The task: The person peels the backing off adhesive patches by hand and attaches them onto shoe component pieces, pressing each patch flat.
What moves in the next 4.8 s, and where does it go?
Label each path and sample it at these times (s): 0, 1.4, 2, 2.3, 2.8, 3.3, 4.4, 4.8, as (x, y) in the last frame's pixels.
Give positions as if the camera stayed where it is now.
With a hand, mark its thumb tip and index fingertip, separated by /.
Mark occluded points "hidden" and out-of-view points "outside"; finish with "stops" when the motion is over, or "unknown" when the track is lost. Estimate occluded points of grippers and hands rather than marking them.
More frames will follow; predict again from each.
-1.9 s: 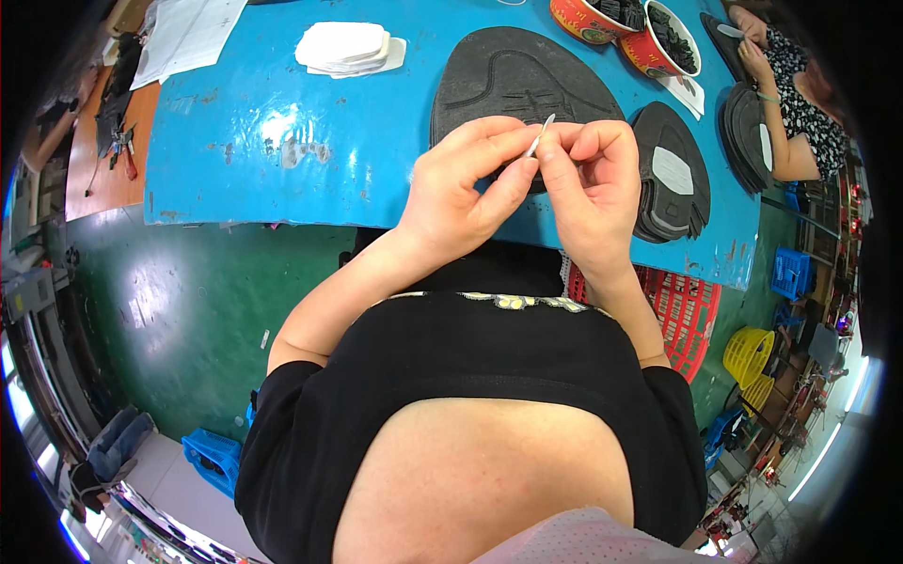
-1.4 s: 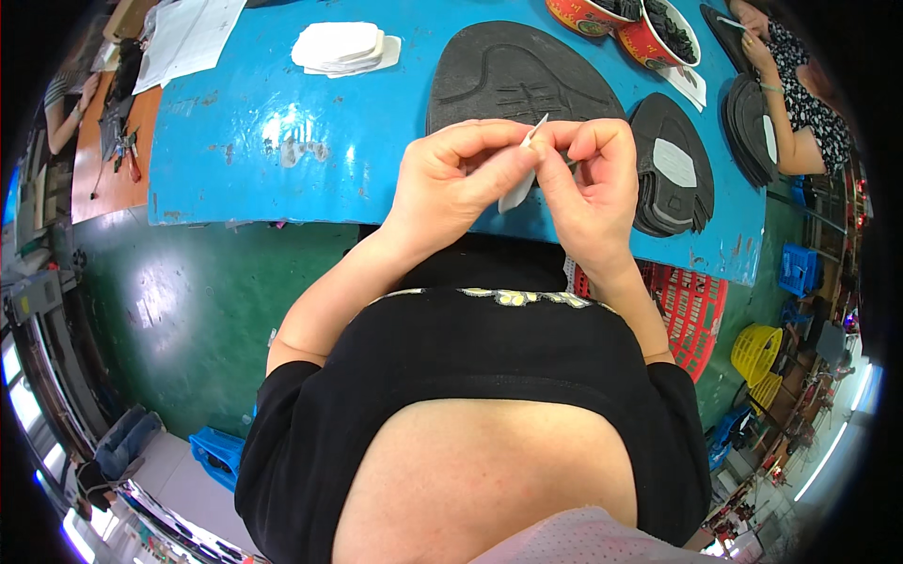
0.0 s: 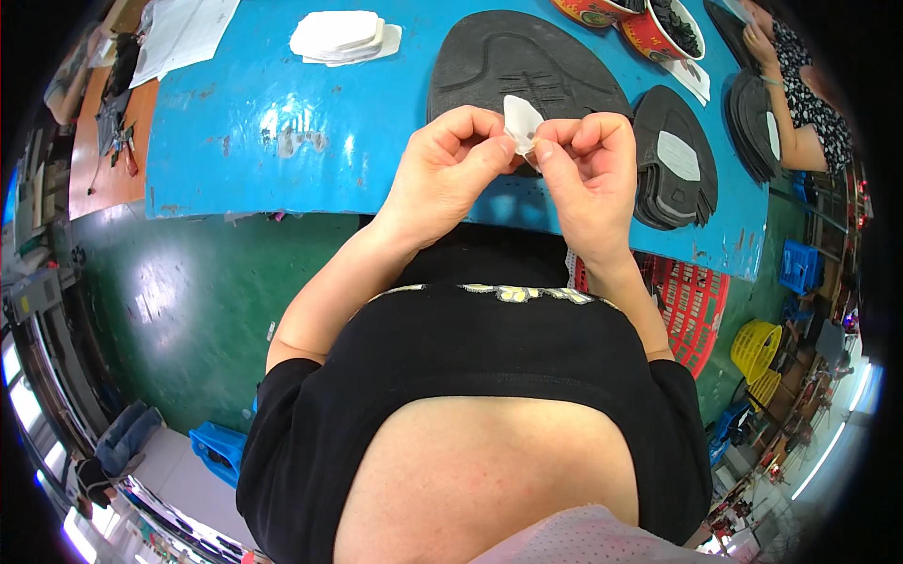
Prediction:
translucent white adhesive patch: (523, 124) (617, 206) (612, 219) (609, 212) (609, 177) (578, 146) (561, 108) (543, 133)
white patch with backing paper: (521, 123) (520, 110) (552, 137) (539, 131) (404, 95) (358, 77) stops
left hand: (511, 143)/(511, 141) (471, 103)/(491, 101) (498, 107)/(498, 29) (506, 94)/(505, 99) (358, 88)/(348, 82) (580, 178)/(575, 129) (542, 116)/(533, 88) (505, 133)/(488, 134)
right hand: (541, 150)/(576, 140) (635, 153)/(646, 113) (597, 135)/(584, 127) (590, 133)/(582, 127) (643, 85)/(617, 86) (665, 68)/(623, 58) (587, 101)/(585, 104) (571, 123)/(578, 127)

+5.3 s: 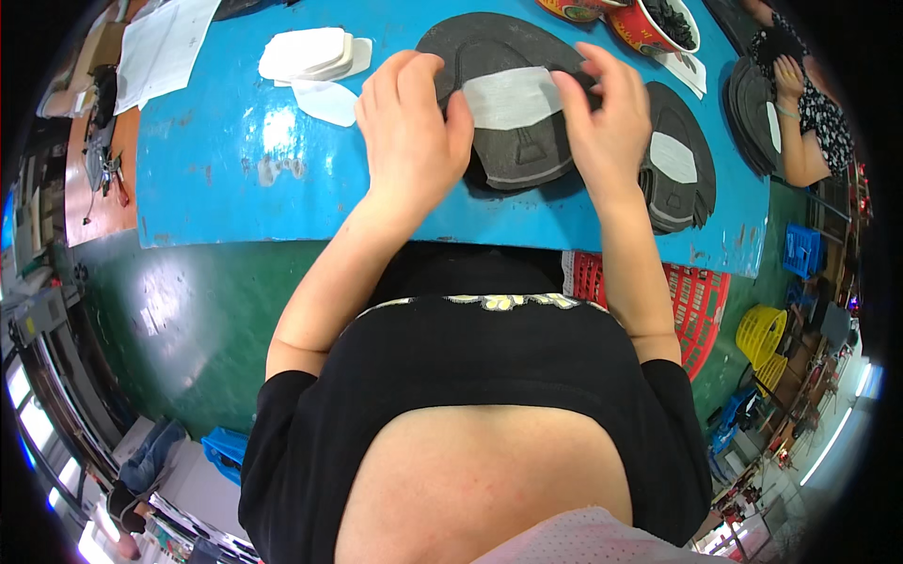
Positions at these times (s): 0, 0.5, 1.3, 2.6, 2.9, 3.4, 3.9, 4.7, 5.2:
translucent white adhesive patch: (511, 97) (519, 88) (706, 121) (681, 169) stops
white patch with backing paper: (326, 102) (326, 102) (325, 90) (525, 158) (506, 167) (514, 125) (547, 151) (518, 131) (519, 146)
black shoe upper piece: (508, 76) (508, 76) (706, 106) (678, 153) stops
left hand: (460, 94)/(443, 68) (480, 180)/(474, 90) (345, 112)/(340, 103) (480, 135)/(476, 118) (460, 143)/(457, 132) (460, 133)/(431, 101) (536, 173)/(536, 145) (501, 151)/(502, 147) (494, 150)/(498, 145)
right hand: (551, 80)/(572, 57) (473, 185)/(490, 91) (759, 129)/(765, 131) (583, 127)/(538, 132) (581, 148)/(580, 124) (571, 134)/(589, 118) (571, 141)/(578, 130) (526, 149)/(550, 133) (536, 147)/(548, 131)

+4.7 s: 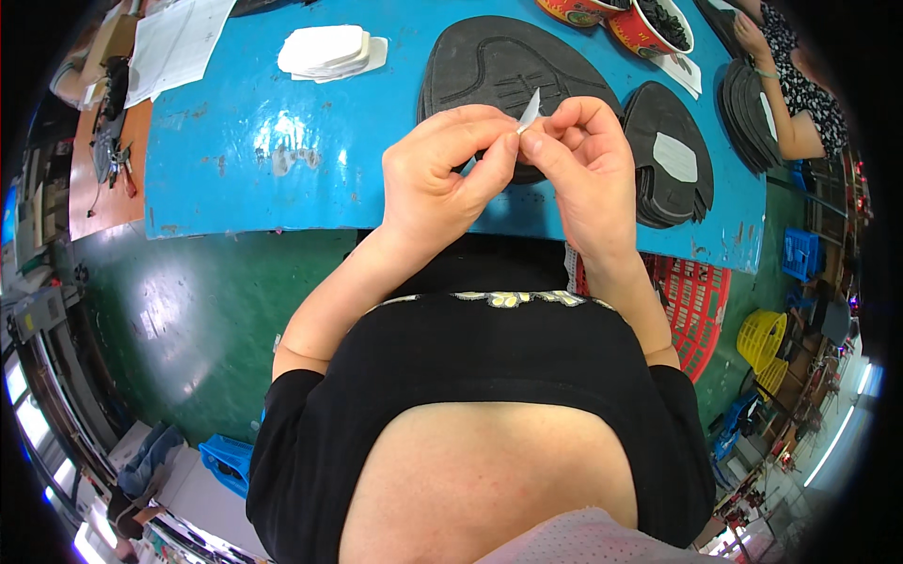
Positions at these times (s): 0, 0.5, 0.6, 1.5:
white patch with backing paper: (529, 113) (529, 127) (532, 111) (589, 161)
left hand: (511, 138)/(512, 135) (504, 138)/(508, 134) (511, 139)/(518, 133) (536, 183)/(574, 158)
right hand: (534, 136)/(556, 122) (543, 134)/(554, 121) (535, 136)/(549, 122) (617, 160)/(616, 127)

